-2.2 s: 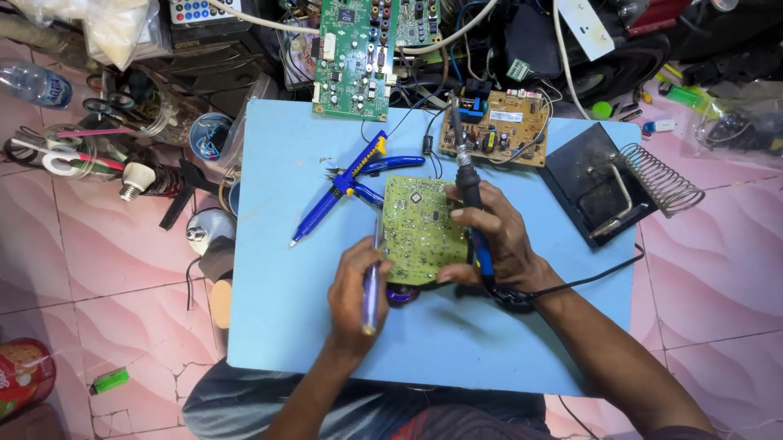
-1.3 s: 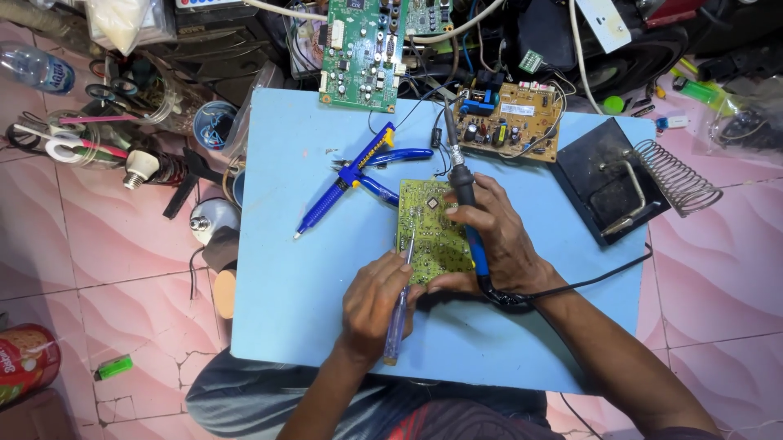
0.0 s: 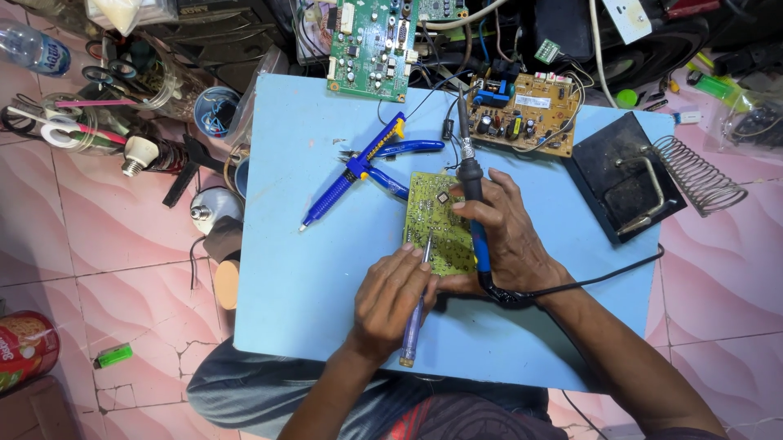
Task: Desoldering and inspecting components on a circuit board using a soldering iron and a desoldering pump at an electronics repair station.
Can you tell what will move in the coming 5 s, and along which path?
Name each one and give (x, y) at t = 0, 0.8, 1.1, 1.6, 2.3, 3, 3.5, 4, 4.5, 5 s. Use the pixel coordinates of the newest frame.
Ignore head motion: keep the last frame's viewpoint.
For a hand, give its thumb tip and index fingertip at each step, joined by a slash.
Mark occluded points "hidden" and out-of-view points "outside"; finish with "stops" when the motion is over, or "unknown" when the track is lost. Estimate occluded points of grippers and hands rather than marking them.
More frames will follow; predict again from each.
yellow-green circuit board: (442, 225) (444, 228) (443, 228) (441, 229) (439, 236) (453, 239) (456, 237) (454, 237) (453, 236) (444, 227)
blue and black soldering iron: (472, 193) (482, 199) (481, 198) (481, 197) (486, 195) (499, 195) (498, 189) (496, 186) (495, 185) (483, 186)
translucent purple screwdriver: (416, 306) (420, 312) (417, 313) (413, 312) (365, 290) (387, 302) (401, 310) (400, 309) (401, 307) (402, 297)
left hand: (440, 276)/(433, 266) (442, 278)/(437, 268) (441, 280)/(436, 270) (439, 282)/(431, 270) (388, 263)/(380, 250) (410, 284)/(400, 263) (430, 294)/(417, 270) (431, 293)/(418, 269) (434, 291)/(421, 267) (435, 273)/(423, 258)
right hand: (428, 284)/(453, 214) (435, 288)/(463, 223) (435, 288)/(463, 221) (431, 286)/(461, 221) (435, 290)/(468, 214) (438, 285)/(482, 217) (440, 283)/(481, 209) (441, 283)/(479, 206) (438, 281)/(477, 203) (426, 278)/(464, 209)

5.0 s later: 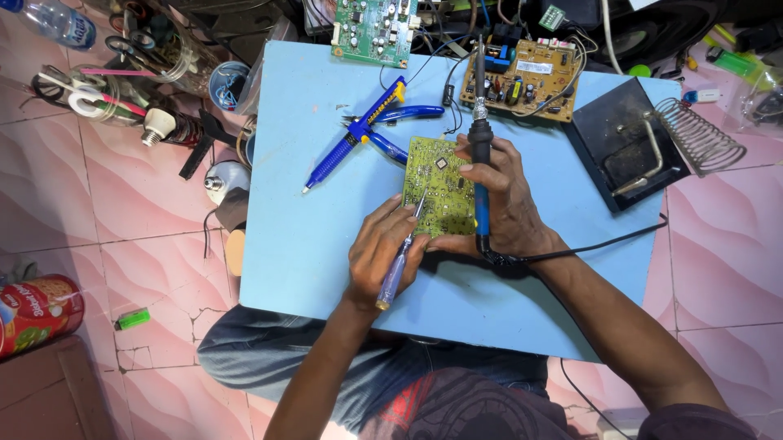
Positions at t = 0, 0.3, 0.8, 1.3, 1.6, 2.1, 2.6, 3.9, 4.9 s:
translucent purple screwdriver: (399, 259) (398, 255) (392, 247) (393, 246) (395, 257) (396, 254) (398, 252) (398, 257) (379, 252)
left hand: (431, 237)/(420, 222) (425, 224)/(422, 211) (421, 216)/(415, 200) (416, 219)/(413, 204) (421, 228)/(421, 217) (421, 223)/(421, 210) (428, 224)/(425, 204) (431, 229)/(419, 214) (407, 226)/(394, 212)
right hand: (424, 244)/(461, 173) (421, 240)/(450, 168) (420, 235)/(448, 169) (421, 242)/(451, 172) (422, 241)/(458, 176) (420, 240)/(454, 176) (421, 241)/(452, 171) (418, 239)/(444, 173) (421, 246)/(446, 175)

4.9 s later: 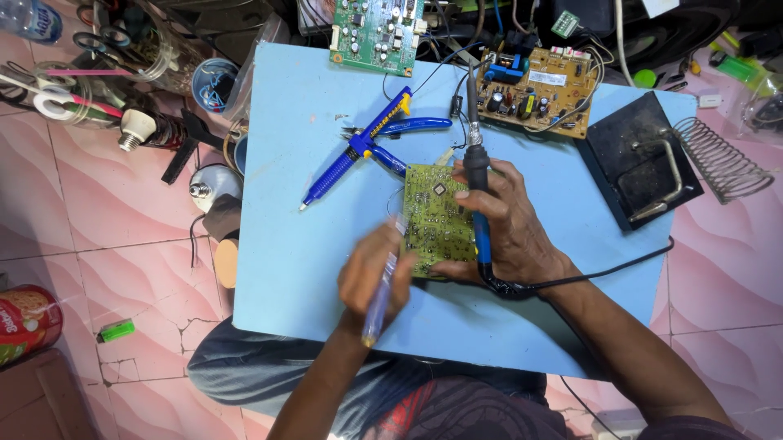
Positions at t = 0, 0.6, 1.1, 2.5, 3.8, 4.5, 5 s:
yellow-green circuit board: (439, 221) (456, 211) (501, 186) (484, 184) (512, 190) (506, 196) (505, 206)
blue and black soldering iron: (477, 177) (581, 201) (671, 193) (648, 182) (685, 165) (687, 173) (673, 171)
translucent purple screwdriver: (385, 281) (363, 203) (379, 219) (387, 244) (422, 228) (414, 233) (411, 245)
left hand: (414, 253)/(401, 237) (403, 183)/(396, 182) (421, 184)/(405, 185) (423, 220)/(395, 214) (474, 243)/(427, 183) (440, 230)/(412, 203) (431, 231)/(418, 218)
right hand: (428, 271)/(457, 200) (469, 283)/(548, 221) (554, 261)/(646, 233) (513, 285)/(633, 217) (569, 288)/(680, 195) (556, 301)/(684, 214) (566, 307)/(675, 206)

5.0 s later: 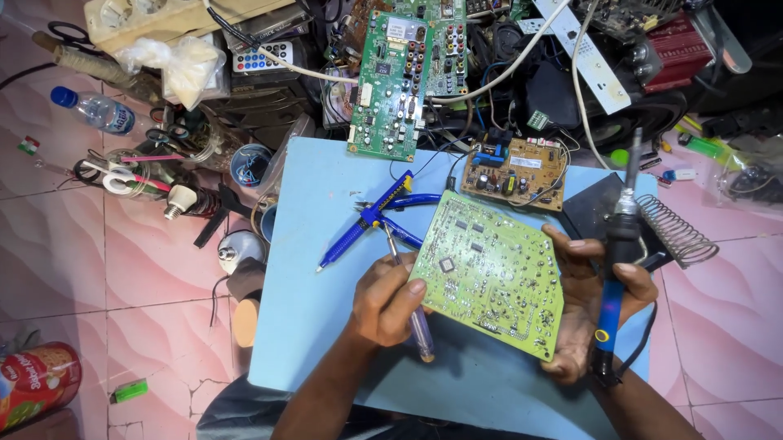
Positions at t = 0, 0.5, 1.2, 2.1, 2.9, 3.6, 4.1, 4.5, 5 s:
yellow-green circuit board: (489, 273) (490, 268) (489, 264) (473, 250) (476, 249) (474, 250) (492, 259) (495, 257) (477, 252)
blue and black soldering iron: (620, 246) (620, 241) (621, 235) (610, 248) (618, 245) (614, 237) (614, 225) (606, 219) (603, 227)
translucent purple screwdriver: (412, 306) (414, 301) (415, 297) (399, 276) (404, 275) (403, 275) (415, 284) (418, 294) (413, 276)
left hand: (429, 293)/(417, 283) (430, 294)/(418, 277) (437, 290)/(419, 273) (405, 274)/(397, 259) (406, 258)/(402, 254) (420, 272)/(405, 254) (452, 281)/(424, 252) (467, 279)/(429, 251) (449, 273)/(415, 235)
right hand: (549, 363)/(625, 274) (550, 357)/(623, 267) (551, 352)/(622, 264) (494, 335)/(596, 282) (507, 340)/(604, 276) (517, 341)/(603, 266) (556, 322)/(614, 240) (580, 301)/(608, 230) (519, 327)/(601, 240)

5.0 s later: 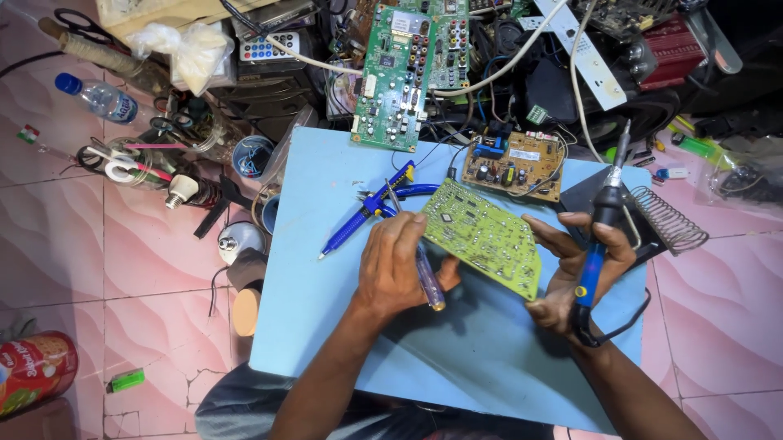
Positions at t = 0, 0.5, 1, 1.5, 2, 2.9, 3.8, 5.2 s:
yellow-green circuit board: (482, 237) (481, 235) (470, 238) (478, 247) (482, 249) (457, 252) (449, 238) (456, 234)
blue and black soldering iron: (606, 214) (596, 210) (575, 211) (580, 211) (581, 214) (564, 222) (543, 250) (530, 248)
translucent purple screwdriver: (420, 259) (418, 266) (410, 271) (376, 293) hidden hidden (369, 298) (369, 298)
left hand: (455, 256)/(423, 219) (448, 262)/(419, 231) (440, 261)/(413, 236) (419, 337)/(396, 267) (455, 283)/(445, 246) (431, 267)/(425, 237) (431, 250)/(417, 217) (436, 245)/(429, 210)
right hand: (521, 311)/(602, 228) (514, 301)/(591, 224) (480, 306)/(562, 221) (497, 288)/(573, 217) (506, 291)/(576, 221) (498, 326)/(553, 237) (566, 267)/(555, 248) (562, 234)/(536, 237)

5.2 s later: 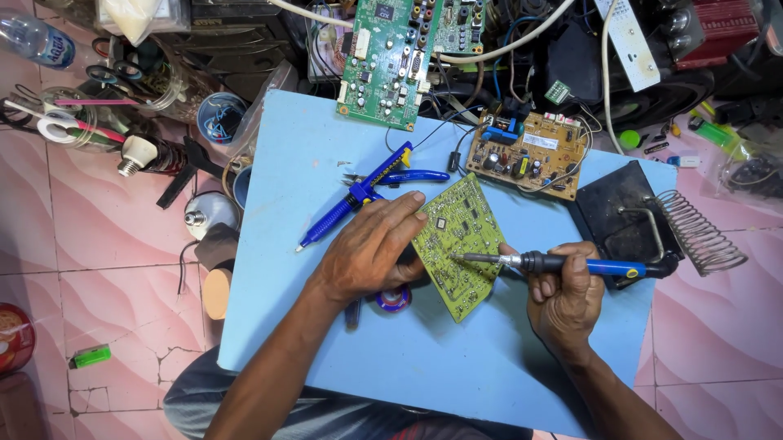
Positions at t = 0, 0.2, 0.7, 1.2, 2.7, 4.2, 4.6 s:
yellow-green circuit board: (459, 246) (459, 246) (460, 247) (458, 249) (450, 245) (440, 250) (439, 251)
blue and black soldering iron: (542, 263) (541, 262) (539, 262) (538, 262) (529, 262) (511, 270) (511, 271)
left hand: (434, 256)/(428, 215) (435, 258)/(427, 217) (436, 256)/(431, 217) (433, 259)/(433, 219) (413, 238)/(424, 211) (396, 215)/(407, 231) (397, 216)/(407, 231)
right hand: (583, 251)/(550, 249) (578, 251)/(549, 248) (572, 251)/(544, 249) (564, 253)/(547, 252) (551, 259)/(540, 251) (521, 281)/(522, 266) (520, 279)/(521, 266)

